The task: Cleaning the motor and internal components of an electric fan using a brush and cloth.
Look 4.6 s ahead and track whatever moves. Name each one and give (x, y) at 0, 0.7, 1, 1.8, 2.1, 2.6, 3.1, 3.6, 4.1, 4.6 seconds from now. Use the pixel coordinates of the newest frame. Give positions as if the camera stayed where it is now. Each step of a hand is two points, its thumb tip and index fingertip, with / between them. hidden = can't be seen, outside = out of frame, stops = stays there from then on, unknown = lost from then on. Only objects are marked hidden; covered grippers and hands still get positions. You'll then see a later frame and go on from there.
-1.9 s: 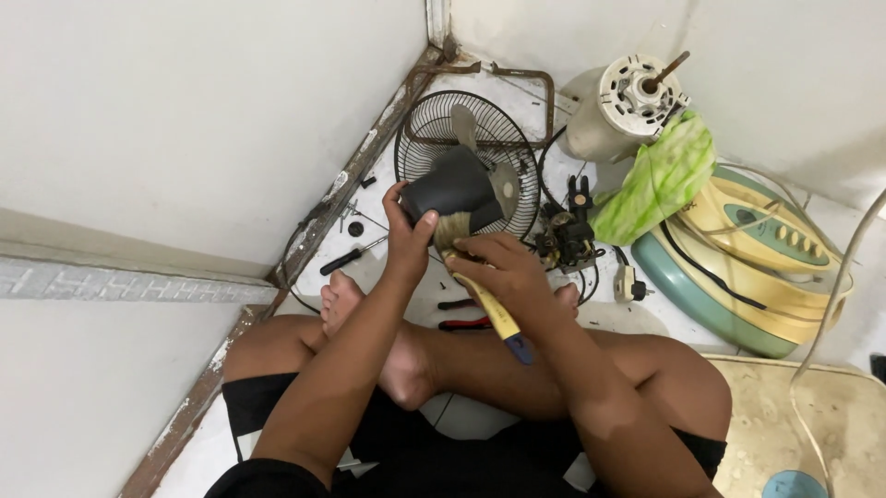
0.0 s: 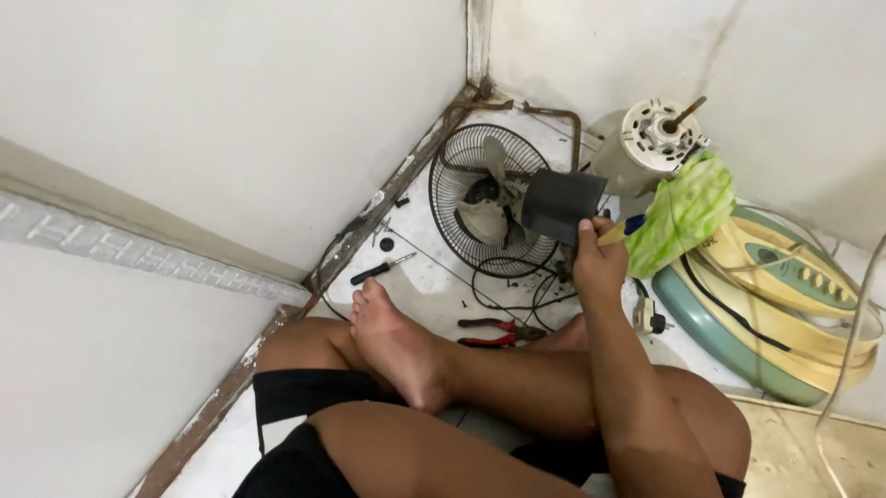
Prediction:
black plastic motor cover: (562, 206) (561, 204) (561, 204) (497, 216) (504, 222) (493, 221) (501, 226) (509, 231) stops
yellow paintbrush with blue tip: (611, 235) (608, 231) (608, 229) (500, 290) (495, 296) (615, 243) (546, 255) (540, 252) (524, 261) (523, 254)
right hand: (585, 222)/(589, 222) (581, 220)/(584, 219) (582, 219)/(581, 220) (505, 260)/(505, 251) (499, 268)/(496, 253) (636, 228)/(603, 223) (529, 252)/(538, 244) (525, 252)/(533, 237) (514, 260)/(521, 250) (514, 258)/(523, 244)

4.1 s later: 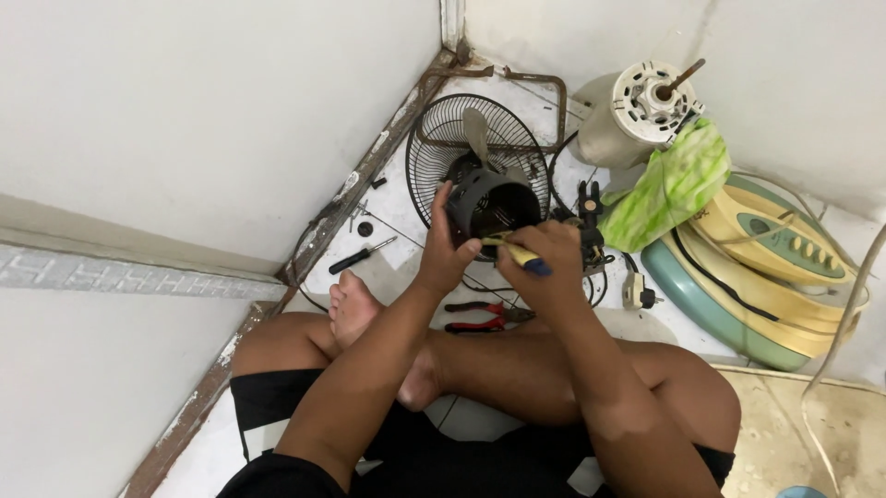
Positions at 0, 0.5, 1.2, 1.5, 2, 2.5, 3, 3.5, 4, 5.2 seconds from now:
yellow paintbrush with blue tip: (515, 250) (514, 243) (512, 244) (516, 245) (510, 248) (516, 252) (515, 245) (602, 233) (581, 203) (553, 214)
left hand: (479, 242)/(449, 182) (485, 244)/(452, 181) (479, 240)/(449, 181) (478, 239)/(449, 181) (478, 237)/(448, 181) (482, 239)/(449, 182) (480, 240)/(448, 180) (447, 228)/(439, 182) (452, 229)/(445, 183) (473, 241)/(461, 191)
right hand: (504, 249)/(511, 239) (504, 248)/(513, 232) (503, 247)/(512, 232) (502, 248)/(510, 233) (501, 250)/(509, 234) (505, 250)/(513, 239) (504, 251)/(511, 236) (642, 232)/(628, 232) (584, 208)/(588, 185) (545, 219)/(544, 205)

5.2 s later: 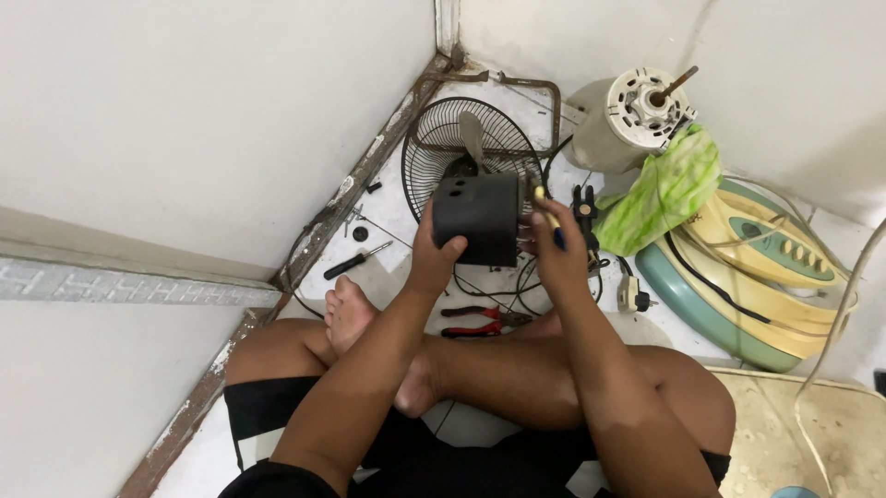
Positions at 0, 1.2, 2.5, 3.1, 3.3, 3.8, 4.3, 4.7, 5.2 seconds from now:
black plastic motor cover: (478, 219) (475, 204) (469, 204) (469, 204) (475, 202) (484, 211) (486, 207) (481, 204) (463, 197)
yellow paintbrush with blue tip: (544, 212) (537, 247) (529, 256) (532, 247) (524, 263) (555, 231) (565, 230) (549, 243) (596, 223)
left hand: (465, 239)/(452, 189) (489, 235)/(437, 188) (486, 233)/(440, 186) (489, 237)/(441, 187) (487, 234)/(445, 191) (498, 245)/(455, 198) (494, 251)/(441, 191) (491, 246)/(441, 193) (484, 239)/(413, 187)
right hand: (536, 216)/(535, 202) (541, 270)/(546, 251) (547, 271)/(538, 259) (550, 263)/(544, 252) (543, 265)/(536, 257) (569, 242)/(562, 234) (585, 239)/(579, 229) (571, 250)/(564, 244) (610, 237)/(608, 225)

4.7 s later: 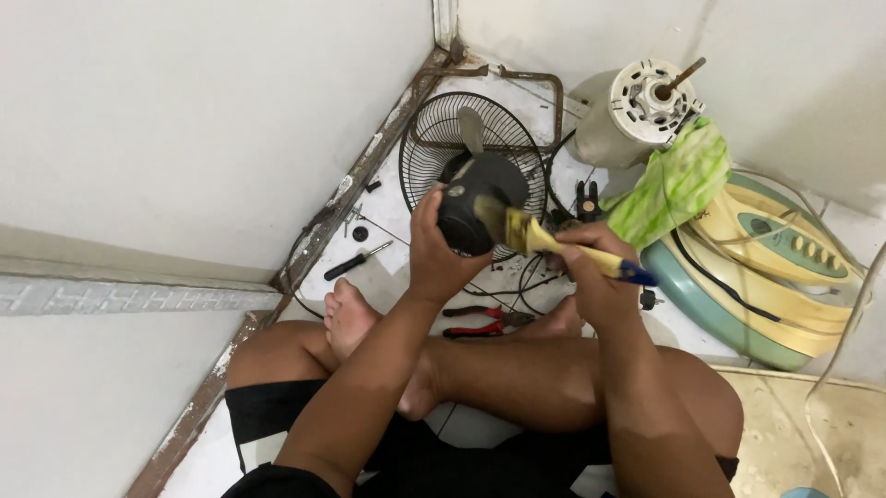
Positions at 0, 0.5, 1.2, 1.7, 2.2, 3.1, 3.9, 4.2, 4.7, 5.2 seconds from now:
black plastic motor cover: (482, 203) (466, 196) (461, 191) (462, 190) (467, 191) (481, 204) (510, 202) (512, 214) (466, 202) (430, 243)
yellow paintbrush with blue tip: (552, 243) (600, 222) (515, 243) (532, 238) (515, 254) (571, 194) (554, 234) (590, 240) (566, 211) (619, 188)
left hand: (493, 246)/(441, 194) (486, 239)/(413, 187) (485, 234)/(415, 182) (483, 236)/(416, 182) (487, 238)/(418, 184) (406, 208)/(456, 179) (443, 206)/(452, 182) (448, 209)/(446, 183) (420, 202)/(419, 190) (401, 246)/(360, 167)
right hand: (574, 250)/(568, 244) (615, 237)/(613, 224) (523, 261)/(522, 244) (540, 257)/(538, 239) (531, 276)/(520, 257) (575, 202)/(575, 191) (584, 230)/(574, 228) (624, 214)/(596, 210) (583, 226)/(577, 209) (633, 195)/(627, 181)

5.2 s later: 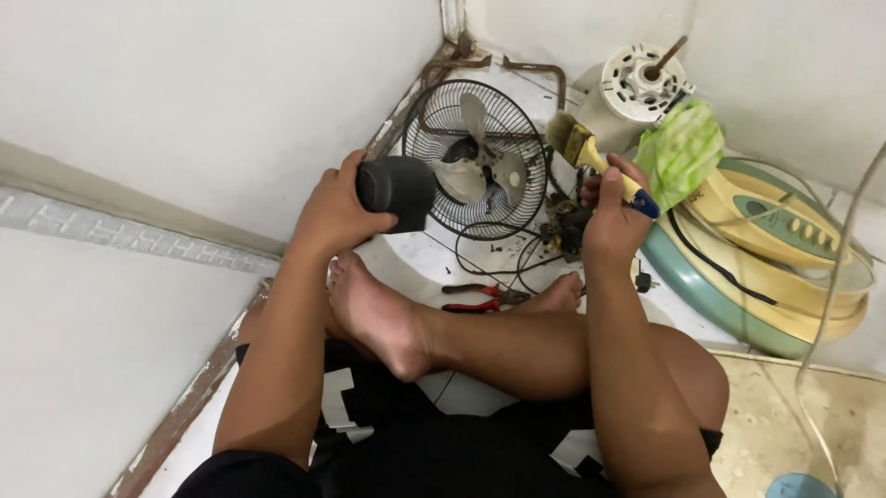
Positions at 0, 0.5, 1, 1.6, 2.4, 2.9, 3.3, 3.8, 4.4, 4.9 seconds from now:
black plastic motor cover: (396, 192) (380, 206) (397, 191) (406, 207) (346, 169) stops
yellow paintbrush with blue tip: (599, 163) (588, 167) (602, 168) (615, 177) (623, 176) (683, 171) (672, 176) (670, 176) (686, 169) (737, 115)
fan motor assembly with cord: (565, 228) (565, 228) (565, 228) (565, 228) (565, 228) (565, 228) (584, 238) (588, 241) (478, 86) outside
left hand: (391, 219)/(354, 145) (378, 226)/(350, 162) (398, 217)/(373, 153) (413, 162)/(391, 151) (425, 183)/(400, 159) (538, 233)/(529, 188) (570, 269)/(571, 221) (570, 265)/(577, 221) (471, 123)/(446, 99) outside
right hand: (612, 169)/(608, 157) (598, 171)/(595, 159) (611, 173)/(607, 161) (628, 179)/(625, 169) (634, 176)/(629, 168) (712, 177)/(701, 168) (697, 179)/(688, 172) (694, 179)/(684, 174) (715, 183)/(708, 170) (777, 151)/(762, 137)

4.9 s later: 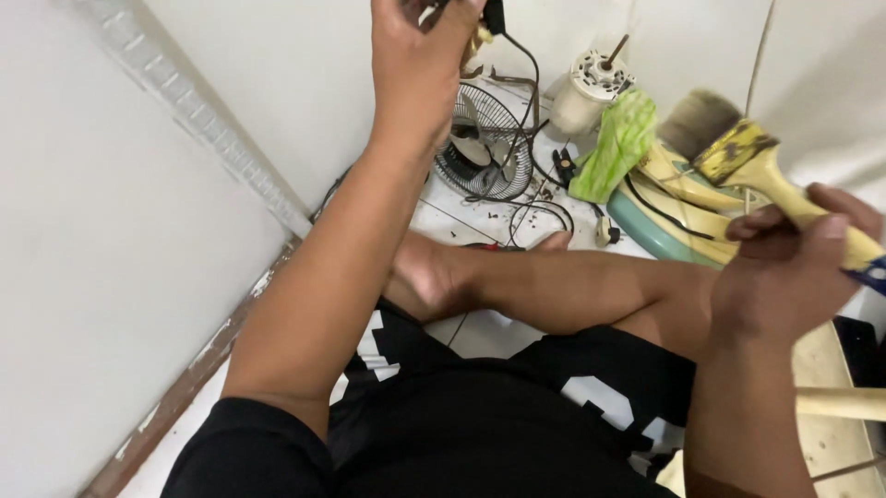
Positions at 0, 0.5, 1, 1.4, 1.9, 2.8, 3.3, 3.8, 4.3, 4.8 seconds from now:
yellow paintbrush with blue tip: (784, 191) (778, 196) (661, 197) (577, 215) (562, 227) (569, 237) (566, 235) (568, 221) (556, 226) (559, 225)
fan motor assembly with cord: (468, 19) (458, 43) (505, 188) (508, 237) (504, 244) (504, 259) (503, 259) (492, 241) (500, 241) (505, 240)
left hand: outside (447, 21)/(441, 14) (468, 210)/(471, 178) (464, 249)/(485, 228) (460, 249)/(498, 239) (460, 246)/(501, 242) (456, 245)/(493, 242) (455, 249)/(458, 221) (485, 263)/(465, 211) (492, 272)/(472, 213)
right hand: (827, 230)/(809, 213) (825, 254)/(794, 223) (670, 227)/(678, 191) (563, 255)/(578, 219) (540, 259)/(560, 234) (549, 248)/(566, 232) (554, 248)/(566, 230) (561, 237)/(571, 212) (539, 261)/(560, 217) (554, 257)/(566, 216)

